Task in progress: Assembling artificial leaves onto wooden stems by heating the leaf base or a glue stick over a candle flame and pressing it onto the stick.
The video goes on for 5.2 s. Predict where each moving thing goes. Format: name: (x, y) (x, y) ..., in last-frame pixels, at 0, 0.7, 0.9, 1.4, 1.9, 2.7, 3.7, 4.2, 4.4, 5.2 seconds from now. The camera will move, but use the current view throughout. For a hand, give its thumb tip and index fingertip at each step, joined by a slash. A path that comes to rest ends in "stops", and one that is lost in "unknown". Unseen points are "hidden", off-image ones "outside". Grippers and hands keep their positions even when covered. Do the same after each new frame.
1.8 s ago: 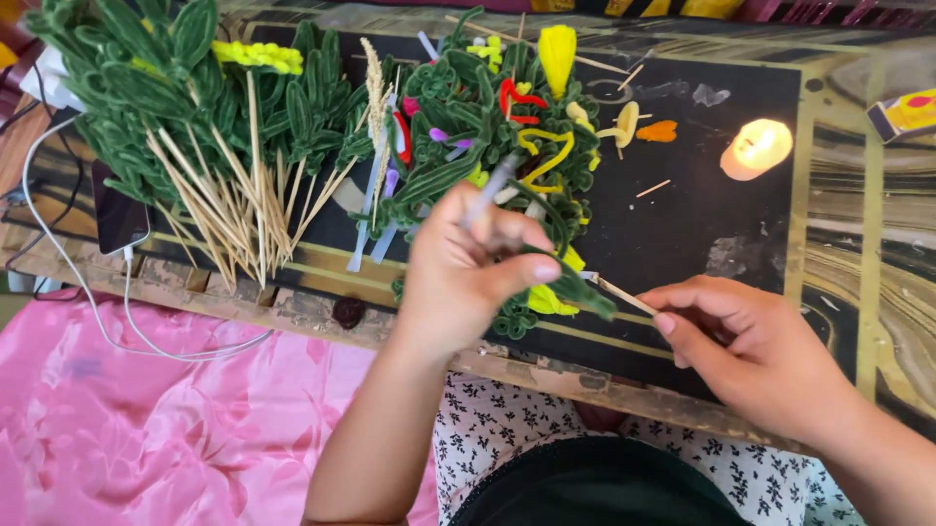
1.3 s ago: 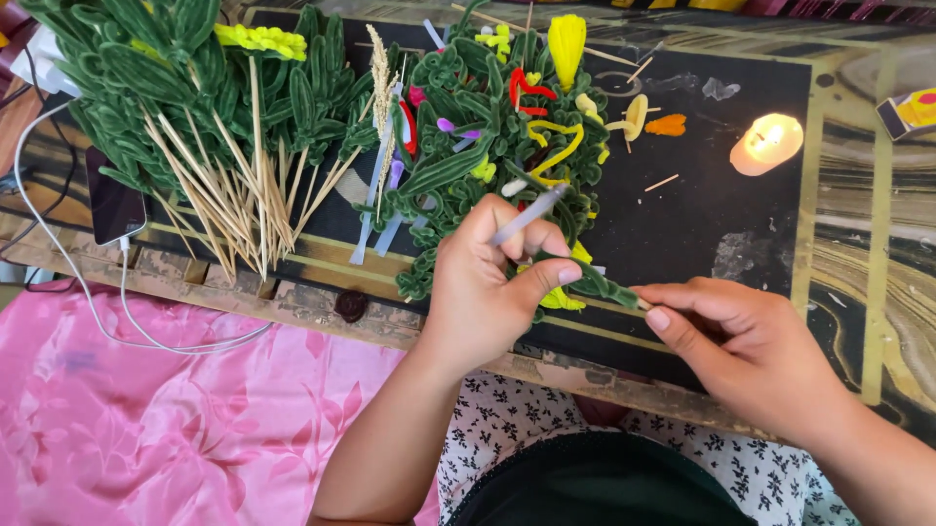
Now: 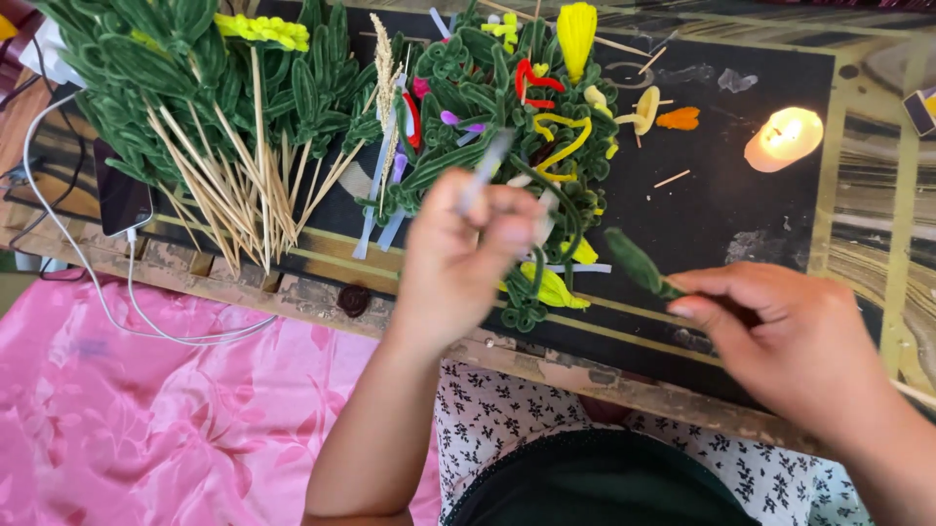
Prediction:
translucent glue stick: (484, 172) (767, 104) (768, 103) (775, 107) (776, 108) (776, 112) (875, 166) (870, 173) (857, 185) (735, 91)
wooden skewer: (782, 333) (856, 316) (861, 309) (862, 305) (867, 301) (864, 296) (860, 292) (859, 296) (863, 294) (882, 287)
green pipe-cleaner leaf: (636, 263) (870, 145) (877, 136) (861, 133) (880, 128) (888, 121) (869, 111) (864, 112) (861, 109) (910, 100)
left hand: (524, 224)/(482, 229) (758, 107)/(770, 92) (752, 105)/(777, 84) (763, 111)/(784, 91) (761, 112)/(782, 92) (764, 113)/(783, 96) (845, 163)/(879, 164) (823, 187)/(860, 173) (815, 191)/(825, 184) (724, 102)/(665, 142)
right hand: (680, 309)/(673, 286) (855, 222)/(846, 216) (864, 223)/(852, 208) (861, 231)/(842, 205) (869, 226)/(859, 215) (869, 220)/(870, 229) (857, 231)/(856, 212) (853, 232)/(857, 213) (852, 233)/(855, 213) (888, 251)/(892, 220)

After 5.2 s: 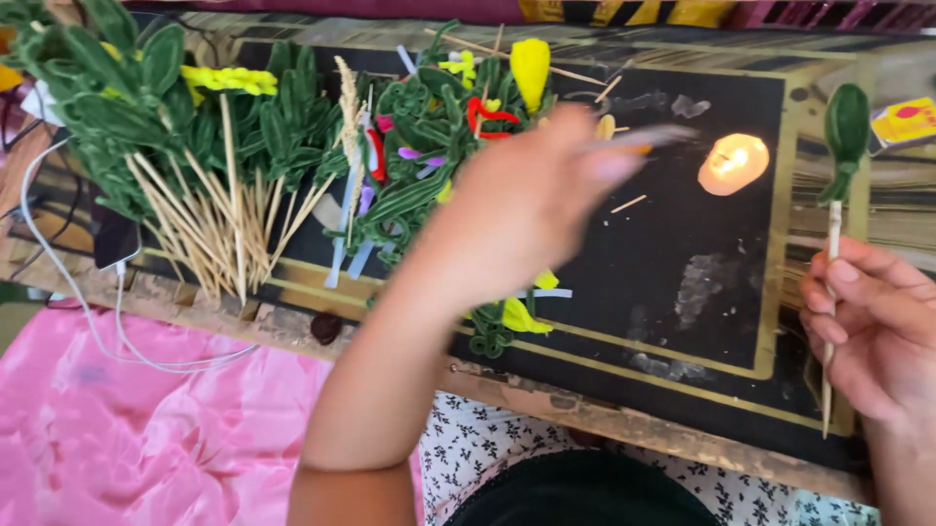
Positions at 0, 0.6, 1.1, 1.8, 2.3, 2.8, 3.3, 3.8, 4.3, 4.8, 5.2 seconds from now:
translucent glue stick: (641, 140) (437, 219) (396, 194) (507, 197) (754, 275) (798, 225) (834, 149) (839, 150) (787, 96) (694, 127) (714, 139)
wooden skewer: (831, 316) (788, 341) (752, 342) (715, 341) (681, 278) (716, 284) (868, 339) (908, 338) (884, 342) (916, 263) (846, 273)
green pipe-cleaner leaf: (845, 131) (771, 164) (719, 173) (663, 175) (655, 268) (682, 262) (684, 258) (685, 255) (686, 251) (917, 39) (838, 78)
green pipe-cleaner leaf: hidden hidden (439, 228) (542, 212) (615, 235) (691, 260) (742, 276) (746, 269) (725, 252) outside (866, 120)
left hand: (625, 153)/(588, 186) (447, 261)/(419, 243) (455, 248)/(408, 224) (514, 210)/(514, 193) (619, 232)/(680, 244) (691, 250)/(723, 215) (721, 227)/(761, 191) (752, 241)/(772, 194) (817, 195)/(740, 153) (697, 131)/(704, 113) (714, 145)/(729, 130)
right hand: (836, 279)/(836, 249) (788, 305)/(780, 274) (748, 311)/(737, 280) (701, 304)/(692, 276) (689, 292)/(678, 266) (681, 288)/(700, 277) (749, 287)/(771, 287) (776, 290)/(794, 299) (758, 293)/(767, 288) (903, 190)/(919, 173) (832, 193)/(852, 189)

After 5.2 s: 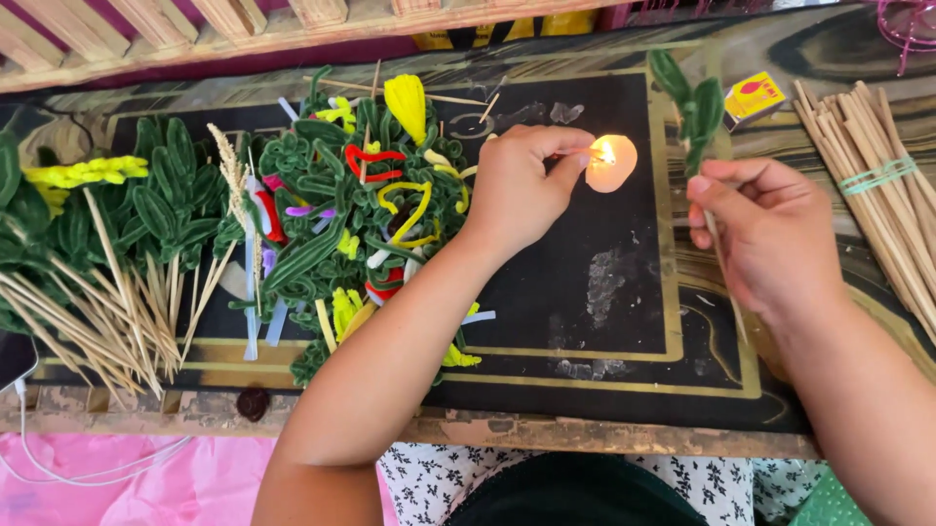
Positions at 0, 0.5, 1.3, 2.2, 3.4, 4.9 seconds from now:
translucent glue stick: (582, 150) (592, 152) (591, 155) (659, 164) (387, 208) (536, 235)
wooden skewer: (721, 256) (714, 253) (713, 252) (707, 257) (765, 144) (677, 265)
green pipe-cleaner leaf: (671, 79) (664, 84) (661, 86) (647, 90) (734, 28) (580, 143)
green pipe-cleaner leaf: (703, 114) (700, 116) (698, 117) (683, 123) (748, 87) (629, 177)
left hand: (583, 156)/(593, 140) (582, 155)/(592, 143) (588, 157)/(595, 143) (646, 176)/(663, 165) (386, 238)/(364, 186) (584, 267)/(534, 269)
right hand: (693, 183)/(707, 178) (687, 186)/(700, 181) (684, 188)/(697, 182) (680, 192)/(689, 183) (763, 188)/(774, 181) (658, 249)/(662, 230)

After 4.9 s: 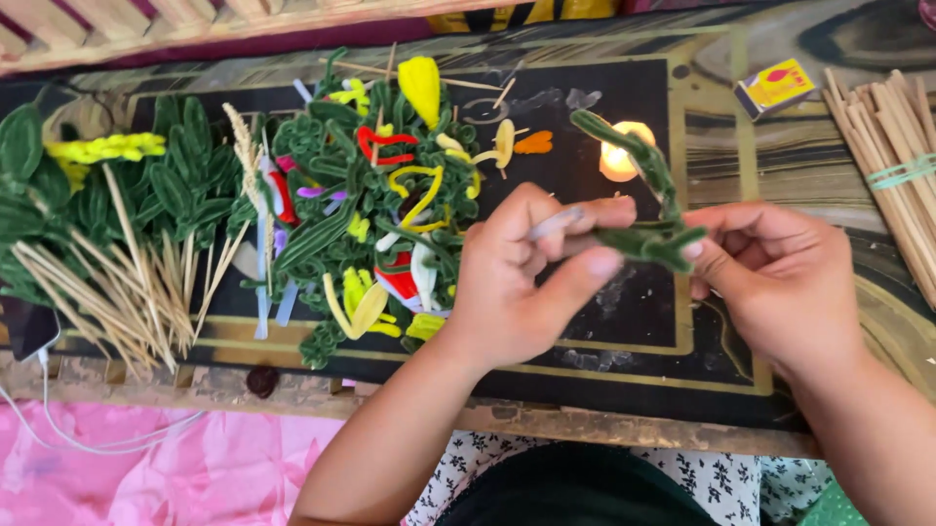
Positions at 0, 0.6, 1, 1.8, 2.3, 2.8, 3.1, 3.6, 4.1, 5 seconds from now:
translucent glue stick: (556, 224) (569, 261) (590, 268) (596, 231) (621, 262) (674, 253) (717, 229) (698, 229) (616, 232) (633, 232)
wooden skewer: (699, 260) (716, 277) (707, 273) (707, 262) (710, 258) (699, 269) (713, 279) (702, 252) (726, 256) (727, 258)
green pipe-cleaner leaf: (603, 131) (631, 118) (617, 130) (683, 104) (690, 94) (635, 123) (612, 141) (616, 130) (699, 88) (707, 108)
green pipe-cleaner leaf: (652, 168) (660, 169) (645, 173) (675, 163) (683, 147) (684, 155) (670, 160) (668, 159) (708, 141) (705, 153)
green pipe-cleaner leaf: (643, 243) (646, 264) (647, 276) (642, 262) (660, 265) (654, 266) (673, 246) (666, 254) (663, 247) (659, 264)
left hand: (605, 257)/(553, 258) (619, 262)/(567, 264) (606, 268)/(578, 271) (621, 260)/(597, 251) (617, 273)/(627, 261) (606, 251)/(620, 254) (626, 235)/(651, 227) (639, 234)/(643, 231) (632, 222)/(609, 243) (657, 245)/(612, 250)
right hand: (680, 243)/(684, 224) (698, 276)/(719, 171) (690, 271)/(707, 176) (651, 283)/(708, 170) (654, 279)/(704, 190) (692, 276)/(690, 209) (676, 282)/(707, 246) (700, 258)/(702, 232) (699, 265)/(715, 192) (676, 283)/(726, 172)

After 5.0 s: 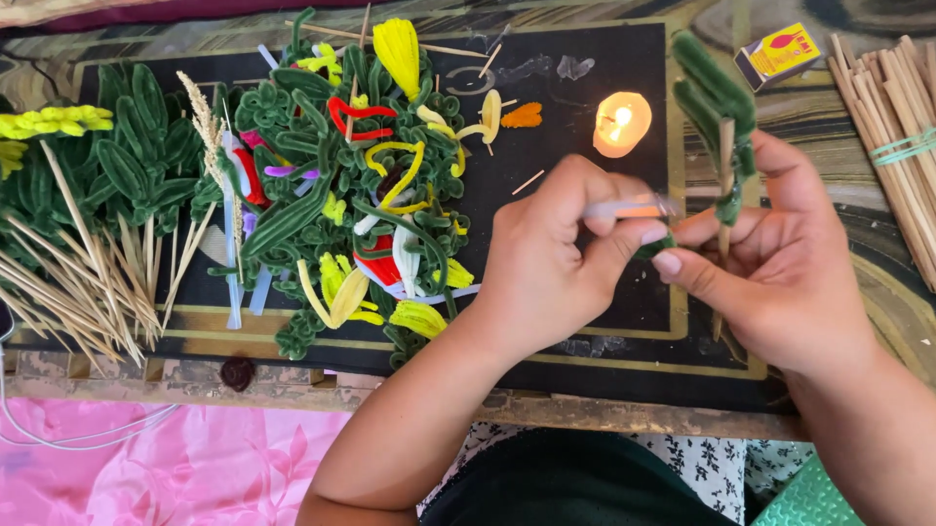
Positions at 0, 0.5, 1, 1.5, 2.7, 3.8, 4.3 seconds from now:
translucent glue stick: (626, 209) (566, 159) (572, 157) (576, 163) (544, 144) (596, 179) (597, 178)
wooden skewer: (724, 237) (710, 226) (690, 233) (706, 237) (763, 253) (760, 250) (756, 244)
green pipe-cleaner leaf: (708, 70) (680, 46) (592, 109) (588, 117) (591, 144) (588, 138) (592, 129)
green pipe-cleaner leaf: (703, 121) (715, 110) (662, 129) (663, 129) (664, 142) (668, 136) (673, 129)
green pipe-cleaner leaf: (652, 244) (618, 205) (604, 199) (609, 192) (620, 193) (646, 210) (646, 203)
left hand: (652, 224)/(603, 230) (641, 205)/(571, 208) (628, 204)/(563, 201) (638, 201)/(571, 204) (634, 192)/(564, 196) (616, 199)/(585, 219) (624, 196)/(588, 201)
right hand: (669, 264)/(725, 143) (663, 253)/(727, 134) (662, 239)/(678, 207) (655, 225)/(687, 222) (682, 203)/(709, 233) (689, 207)/(699, 216) (683, 205)/(705, 214)

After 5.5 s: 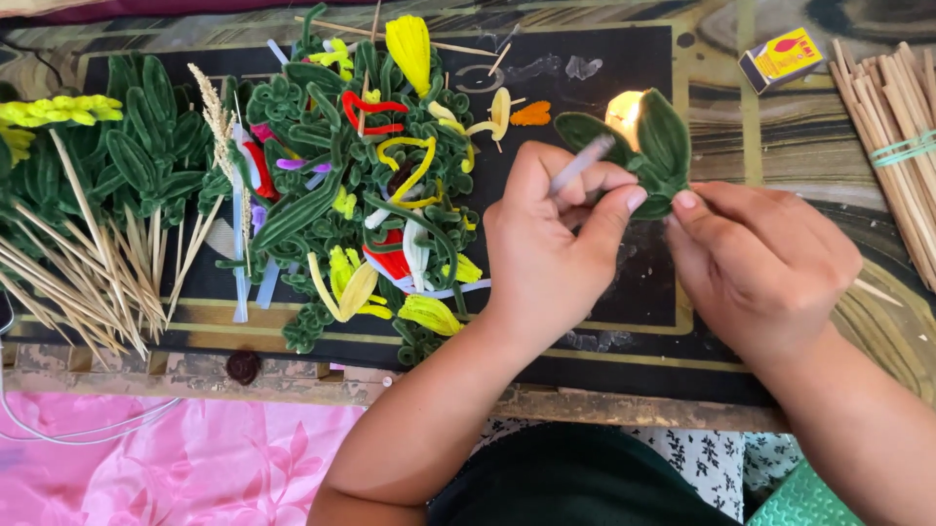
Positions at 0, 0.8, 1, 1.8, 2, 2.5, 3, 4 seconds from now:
translucent glue stick: (581, 164) (514, 195) (487, 175) (614, 93) (614, 96) (609, 111) stops
wooden skewer: (775, 248) (739, 303) (749, 303) (748, 214) (744, 213) (739, 200) stops
green pipe-cleaner leaf: (591, 139) (581, 230) (580, 235) outside outside outside stops
green pipe-cleaner leaf: (663, 139) (627, 231) (626, 233) (775, 42) (775, 38) (791, 16) stops
green pipe-cleaner leaf: (646, 202) (613, 272) (615, 277) (714, 84) (710, 83) (721, 47) stops
left hand: (635, 191)/(591, 191) (570, 244)/(521, 236) (530, 212)/(496, 215) (587, 106)/(597, 77) (587, 100)/(604, 75) (588, 113)/(610, 92) stops
right hand: (676, 200)/(685, 217) (653, 297)/(665, 243) (681, 295)/(676, 237) (745, 163)/(747, 148) (746, 159)/(748, 141) (747, 156)/(746, 119) (744, 162)/(741, 130) (738, 167)/(740, 129)

